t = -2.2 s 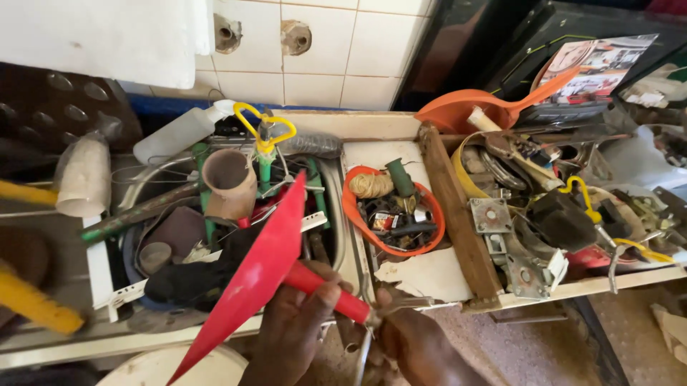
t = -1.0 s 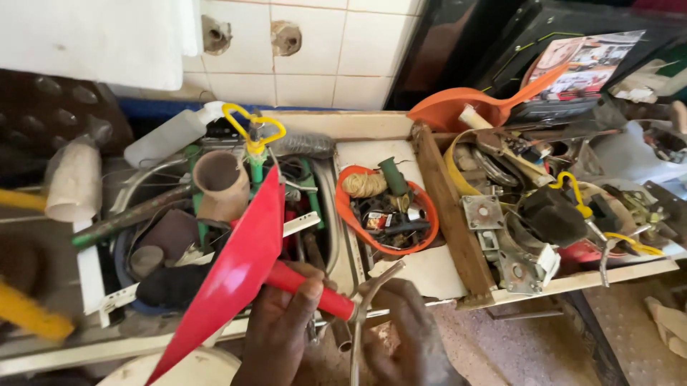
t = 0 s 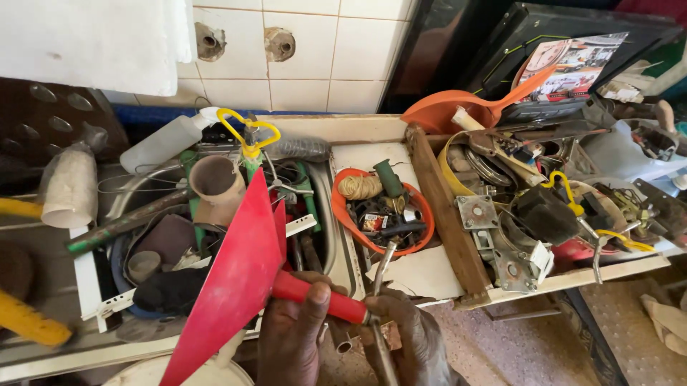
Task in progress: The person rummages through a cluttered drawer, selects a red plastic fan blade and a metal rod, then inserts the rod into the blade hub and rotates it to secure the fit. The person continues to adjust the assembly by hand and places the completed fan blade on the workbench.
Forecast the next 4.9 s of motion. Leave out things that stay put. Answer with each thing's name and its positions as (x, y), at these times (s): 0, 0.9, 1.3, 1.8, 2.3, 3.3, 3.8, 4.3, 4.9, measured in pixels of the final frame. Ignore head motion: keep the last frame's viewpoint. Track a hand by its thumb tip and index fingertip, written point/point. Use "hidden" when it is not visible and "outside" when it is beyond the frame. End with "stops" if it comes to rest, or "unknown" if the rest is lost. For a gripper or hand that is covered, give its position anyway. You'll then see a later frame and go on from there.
red sprinkler with fan-like base and three metal arms: (252, 276) (245, 275) (253, 278) (283, 289) (251, 280) (261, 277) (274, 278) (267, 274) (260, 272)
left hand: (317, 291)/(327, 284) (304, 291)/(311, 282) (313, 296)/(318, 291) (327, 307)/(324, 293) (310, 295)/(314, 286) (317, 291)/(320, 285) (321, 296)/(318, 288) (327, 303)/(328, 296) (313, 291)/(313, 286)
right hand: (362, 322)/(374, 298) (363, 324)/(379, 287) (353, 330)/(353, 309) (371, 311)/(360, 313) (356, 328)/(359, 299) (370, 329)/(371, 294) (350, 338)/(357, 311) outside/(360, 375) (344, 326)/(355, 302)

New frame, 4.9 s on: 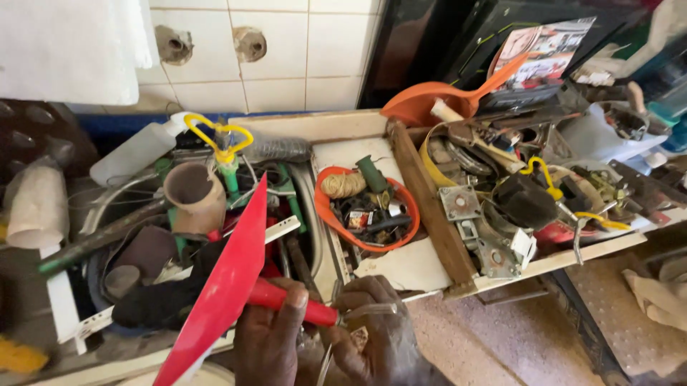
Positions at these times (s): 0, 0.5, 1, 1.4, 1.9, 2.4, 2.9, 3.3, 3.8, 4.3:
red sprinkler with fan-like base and three metal arms: (238, 282) (246, 289) (240, 282) (248, 283) (244, 289) (251, 287) (235, 284) (224, 285) (225, 282) (240, 279)
left hand: (295, 297)/(296, 292) (301, 312)/(302, 299) (300, 297)/(304, 289) (305, 298)/(309, 296) (306, 304)/(308, 297) (306, 300)/(310, 299) (299, 296)/(303, 289) (291, 291)/(297, 285) (286, 296)/(288, 292) (294, 299)/(292, 290)
right hand: (327, 331)/(338, 305) (359, 327)/(342, 316) (376, 323)/(367, 301) (345, 334)/(347, 308) (368, 313)/(352, 304) (343, 336)/(348, 315) (355, 315)/(338, 323) (333, 318)/(357, 280) (325, 325)/(331, 299) (346, 318)/(326, 310)

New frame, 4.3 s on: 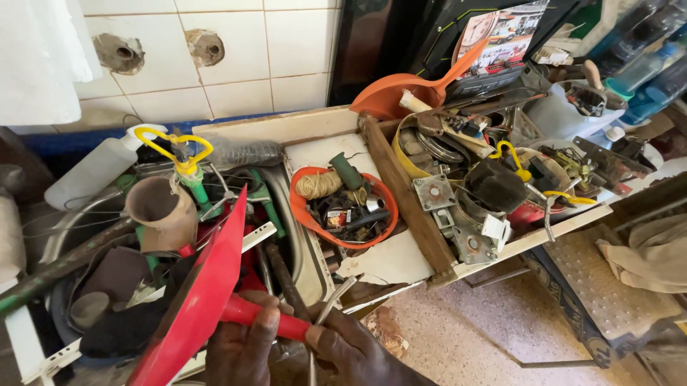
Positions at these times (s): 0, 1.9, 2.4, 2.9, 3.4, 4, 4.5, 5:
red sprinkler with fan-like base and three metal arms: (209, 295) (239, 269) outside (45, 292) (15, 324) (47, 307) (80, 309) (113, 297)
short rusty metal rod: hidden hidden hidden hidden hidden (392, 212) (370, 241) (373, 240)
left hand: (268, 309)/(267, 300) (259, 282)/(287, 291) (30, 330)/(82, 319) (93, 297)/(113, 292) (80, 325)/(93, 313) (93, 312)/(116, 308) (146, 307)/(171, 303) (174, 314)/(187, 306)

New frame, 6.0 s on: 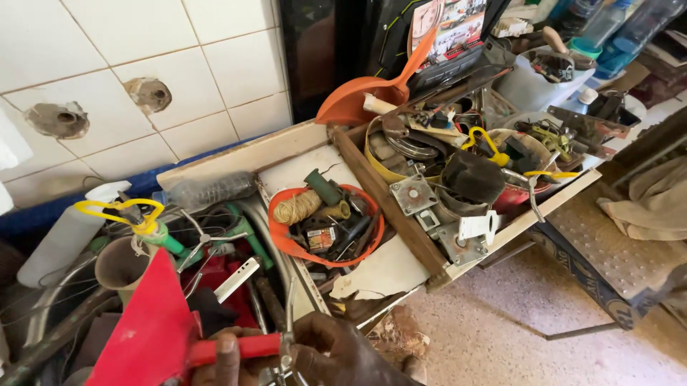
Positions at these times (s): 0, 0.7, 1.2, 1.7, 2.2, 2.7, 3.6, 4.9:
red sprinkler with fan-like base and three metal arms: (161, 338) (173, 350) (187, 339) (203, 331) (151, 358) (141, 374) (113, 373) (141, 358)
bent metal tool: hidden hidden hidden hidden hidden (337, 241) (362, 247) (376, 289)
left hand: (228, 344)/(242, 335) (242, 347)/(259, 347) (245, 349)/(260, 338) (258, 351)/(259, 338) (218, 364)/(229, 355) outside/(205, 378) (194, 371)/(201, 363) (221, 365)/(210, 363)
right hand: (293, 348)/(295, 348) (295, 360)/(290, 340) (296, 381)/(291, 350) (311, 361)/(290, 359) (302, 254)/(306, 245) (342, 202)/(335, 202) (376, 212)/(362, 219) (402, 224)/(365, 239)

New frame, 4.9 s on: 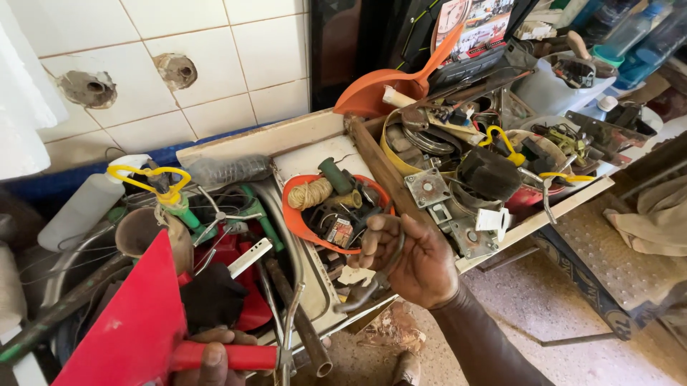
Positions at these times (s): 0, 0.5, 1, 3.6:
red sprinkler with fan-like base and three metal arms: (145, 332) (141, 336) (137, 331) (133, 359)
bent metal tool: (380, 277) (380, 262) (341, 212) (326, 218)
left hand: (222, 345)/(212, 342) (235, 347)/(249, 372) (221, 357)/(235, 356) (222, 337)/(239, 344)
right hand: (409, 214)/(372, 225) (399, 211)/(363, 229) (343, 216)/(343, 205) (266, 348)/(272, 285)

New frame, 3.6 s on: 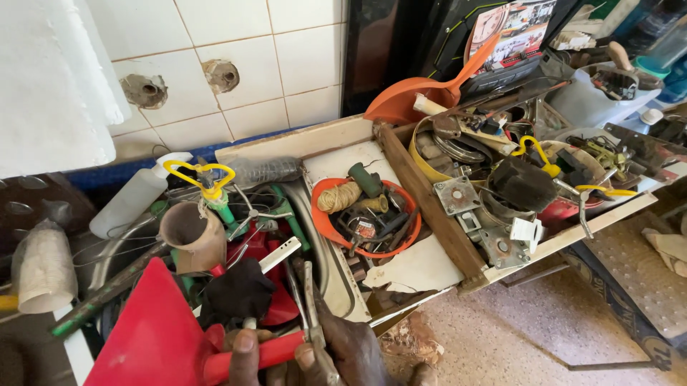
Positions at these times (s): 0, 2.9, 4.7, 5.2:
red sprinkler with fan-like base and three metal arms: (172, 343) (312, 287) hidden (40, 260)
left hand: (248, 332)/(263, 340) (298, 378)/outside unknown
right hand: (307, 341)/(311, 281) (407, 277)/(411, 272) (391, 229)/(385, 225) unknown

